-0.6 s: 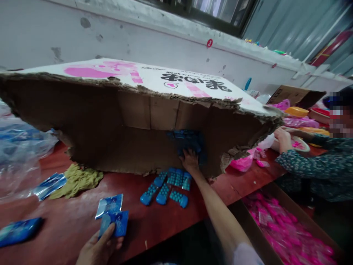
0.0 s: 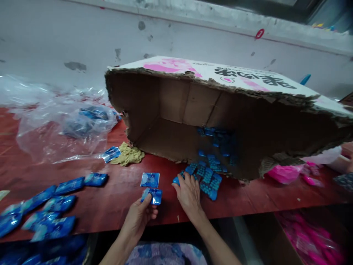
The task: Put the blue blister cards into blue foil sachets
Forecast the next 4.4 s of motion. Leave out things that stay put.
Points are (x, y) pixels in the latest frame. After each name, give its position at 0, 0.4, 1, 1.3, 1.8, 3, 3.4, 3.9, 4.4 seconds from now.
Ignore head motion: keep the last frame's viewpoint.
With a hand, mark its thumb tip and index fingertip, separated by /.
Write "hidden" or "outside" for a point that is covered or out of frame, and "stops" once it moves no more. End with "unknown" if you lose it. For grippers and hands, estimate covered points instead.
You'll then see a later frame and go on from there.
blue foil sachet: (152, 197) (145, 197) (145, 197) (145, 197) (147, 196) (149, 195) (145, 195) (147, 197) (153, 194)
blue blister card: (179, 179) (171, 185) (161, 199) (160, 199) (162, 199) (165, 200) (159, 202) (160, 202) (157, 206)
left hand: (154, 194)/(154, 200) (144, 196)/(145, 202) (145, 195)/(147, 200) (145, 195)/(148, 199) (146, 195)/(150, 199) (148, 191)/(153, 193) (154, 194)/(155, 192) (155, 197)/(156, 196) (155, 199)/(162, 196)
right hand: (176, 184)/(176, 178) (170, 187)/(169, 181) (160, 202)/(155, 191) (160, 203)/(155, 191) (163, 202)/(159, 190) (161, 204)/(161, 189) (160, 207)/(154, 194) (163, 202)/(164, 190) (157, 217)/(161, 186)

